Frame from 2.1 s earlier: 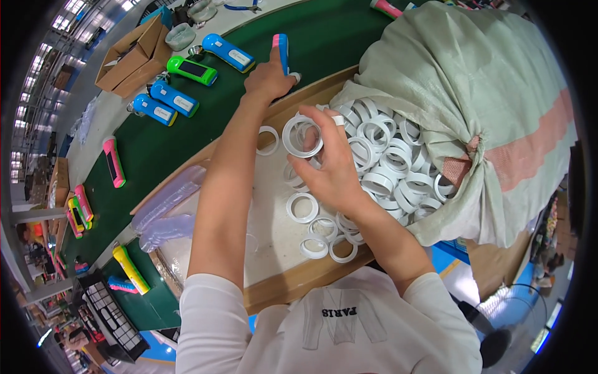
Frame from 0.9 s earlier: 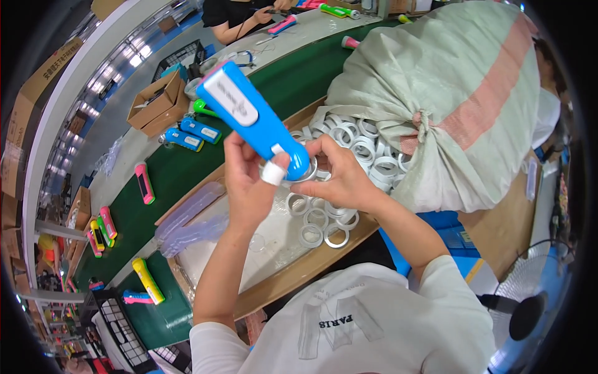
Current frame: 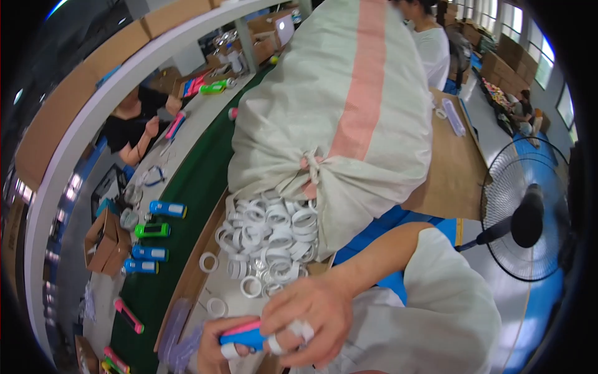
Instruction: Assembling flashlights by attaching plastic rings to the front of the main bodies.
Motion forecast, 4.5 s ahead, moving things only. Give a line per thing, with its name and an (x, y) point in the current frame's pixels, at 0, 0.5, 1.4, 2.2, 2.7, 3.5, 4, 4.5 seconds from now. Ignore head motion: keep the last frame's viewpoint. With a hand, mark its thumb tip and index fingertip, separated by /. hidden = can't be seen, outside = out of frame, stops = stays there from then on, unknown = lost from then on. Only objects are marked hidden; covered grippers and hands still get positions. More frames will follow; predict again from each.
blue and pink flashlight: (245, 337) (248, 264) (273, 264) (200, 185) (218, 179) stops
white plastic ring: (275, 340) (266, 228) (279, 221) (199, 160) hidden hidden hidden hidden
blue and yellow flashlight: (168, 209) (168, 209) (168, 209) (168, 209) (160, 194) (183, 261) (217, 264) (217, 264)
white plastic ring: hidden hidden hidden hidden hidden hidden (214, 229) (216, 277)
left hand: (249, 351)/(247, 312) (246, 285)/(236, 262) (247, 272)/(269, 260) (215, 198)/(196, 187) (188, 190)/(177, 185) (214, 277)/(201, 267) (207, 276)/(202, 274) (176, 284)/(175, 280)
right hand: (305, 351)/(277, 341) (243, 214)/(238, 237) (269, 198)/(248, 210) (243, 201)/(242, 179) (237, 278)/(226, 259) (223, 257)/(214, 248) (222, 232)/(230, 227) (226, 288)/(201, 263)

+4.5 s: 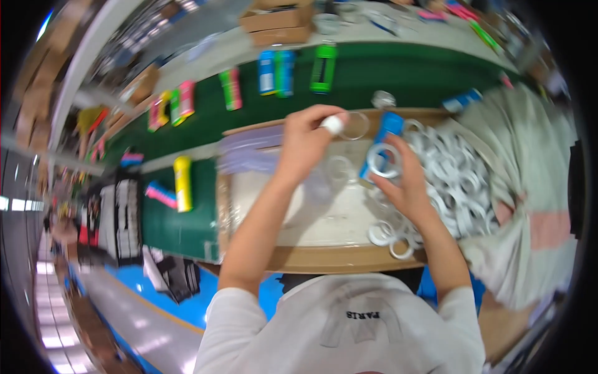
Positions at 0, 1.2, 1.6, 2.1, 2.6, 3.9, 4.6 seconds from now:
green and blue flashlight: (323, 68) (364, 135) (333, 195) (311, 233) (313, 265) (384, 218) (388, 218)
white plastic ring: (384, 161) (411, 149) (403, 171) (386, 216) (379, 233) hidden hidden
clear plastic lens: (353, 125) (411, 149) (403, 171) (386, 216) (379, 233) hidden hidden
left hand: (343, 120)/(346, 116) (316, 181)/(336, 171) (313, 217)/(330, 171) (305, 259)/(318, 224) (301, 278)/(321, 246) (348, 233)/(373, 223) (357, 232)/(380, 212)
right hand: (375, 177)/(390, 137) (396, 164)/(424, 124) (398, 190)/(404, 154) (389, 236)/(382, 197) (386, 245)/(364, 210) (402, 176)/(388, 190) (407, 178)/(397, 197)

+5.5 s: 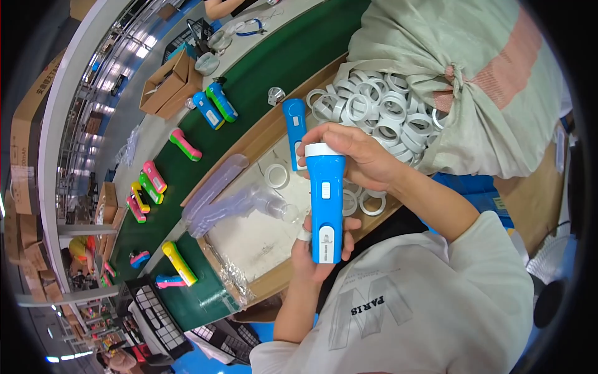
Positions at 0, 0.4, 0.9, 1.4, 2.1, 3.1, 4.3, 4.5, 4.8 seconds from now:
green and blue flashlight: (326, 206) (316, 207) (321, 300) (269, 229) (320, 257) (300, 210) (298, 223) (299, 215) (325, 239)
white plastic ring: (323, 150) (302, 171) (384, 252) (248, 187) (295, 209) (310, 184) (280, 181) (291, 178) (311, 190)
left hand: (301, 216)/(335, 202) (343, 228)/(304, 204) (339, 317)/(337, 250) (274, 245)/(274, 208) (332, 298)/(347, 251) (299, 243)/(283, 200) (299, 237)/(296, 214) (328, 233)/(285, 211) (345, 275)/(346, 235)
right hand: (327, 135)/(304, 140) (300, 151)/(287, 154) (373, 239)/(334, 224) (261, 163)/(248, 171) (330, 207)/(308, 197) (298, 172)/(288, 182) (288, 176)/(273, 174) (283, 182)/(274, 171) (319, 183)/(308, 186)

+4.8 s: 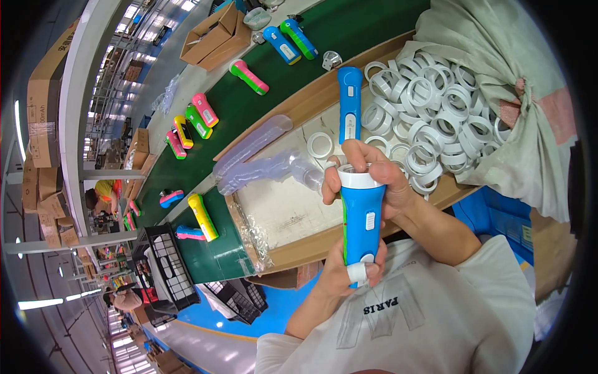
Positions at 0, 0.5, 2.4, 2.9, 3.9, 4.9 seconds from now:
green and blue flashlight: (362, 229) (342, 206) (239, 102) (245, 77) stops
white plastic ring: (362, 176) (338, 163) (237, 77) (244, 54) stops
blue and yellow flashlight: (281, 45) (281, 45) (281, 45) (293, 35) (304, 51) (291, 57)
left hand: (371, 270)/(382, 227) (363, 234)/(361, 204) (250, 125)/(227, 108) (324, 32)/(300, 30) (298, 25)/(309, 30) (298, 38)/(303, 45)
right hand: (370, 168)/(355, 166) (356, 141)/(337, 146) (369, 161)/(373, 140) (371, 180)/(371, 168) (340, 45)/(325, 23) (333, 59)/(317, 37)

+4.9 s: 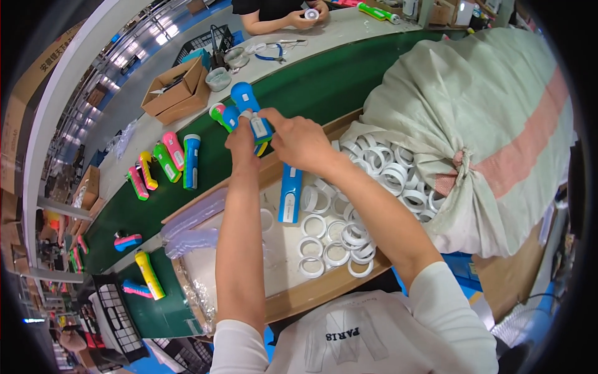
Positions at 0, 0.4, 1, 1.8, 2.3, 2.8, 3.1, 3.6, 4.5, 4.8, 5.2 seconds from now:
green and blue flashlight: (251, 112) (238, 106) (233, 130) (296, 144) (311, 162) stops
blue and yellow flashlight: (239, 126) (228, 123) (244, 134) (269, 151) (269, 163) (269, 163) (269, 163) (269, 163) (270, 162) (242, 170) (245, 226)
white plastic ring: hidden hidden hidden hidden (322, 155) (307, 168) (309, 161) (304, 180) (310, 169) (309, 168) (299, 182)
clear plastic lens: hidden hidden hidden hidden hidden hidden (227, 196) (225, 197) (310, 169) (309, 168) (299, 182)
left hand: (247, 111)/(252, 116) (237, 111)/(244, 116) (227, 135)/(232, 138) (298, 165)/(273, 153) (243, 215)/(243, 204) (231, 205)/(232, 195) (226, 208)/(233, 199) (220, 203)/(223, 191) (279, 178)/(256, 154) (241, 182)/(228, 156) (236, 267)/(224, 217)
right hand: (277, 140)/(265, 115) (261, 135)/(250, 124) (198, 290)/(167, 281) (333, 199)/(337, 186) (319, 158)/(330, 159) (306, 188)/(310, 168) (308, 179)/(316, 164) (303, 198)/(305, 179) (308, 192)/(302, 152) (308, 190)/(303, 150) (300, 207)/(290, 153)

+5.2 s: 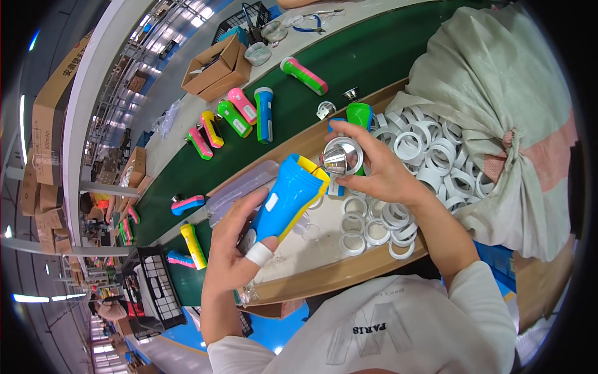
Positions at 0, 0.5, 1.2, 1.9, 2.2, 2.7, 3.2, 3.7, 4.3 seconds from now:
blue and yellow flashlight: (283, 202) (248, 214) (265, 261) (288, 260) (285, 248) (314, 239) (325, 224) (325, 230) (272, 139)
white plastic ring: (343, 156) (344, 162) (326, 186) (320, 202) (329, 223) (343, 209) (355, 197) (340, 182) (277, 109)
clear plastic lens: (343, 156) (342, 163) (330, 183) (323, 196) hidden hidden hidden hidden hidden
left hand: (273, 242)/(263, 192) (246, 257)/(222, 211) (269, 289)/(251, 257) (277, 280)/(282, 248) (274, 265)/(278, 231) (311, 259)/(319, 230) (315, 243)/(324, 216) (306, 224)/(328, 205) (277, 148)/(264, 133)
right hand: (344, 182)/(333, 126) (344, 193)/(330, 141) (333, 211)/(314, 161) (331, 219)/(315, 187) (332, 239)/(315, 198) (328, 183)/(318, 195) (342, 159)/(327, 185) (359, 148)/(329, 157) (327, 230)/(332, 207)

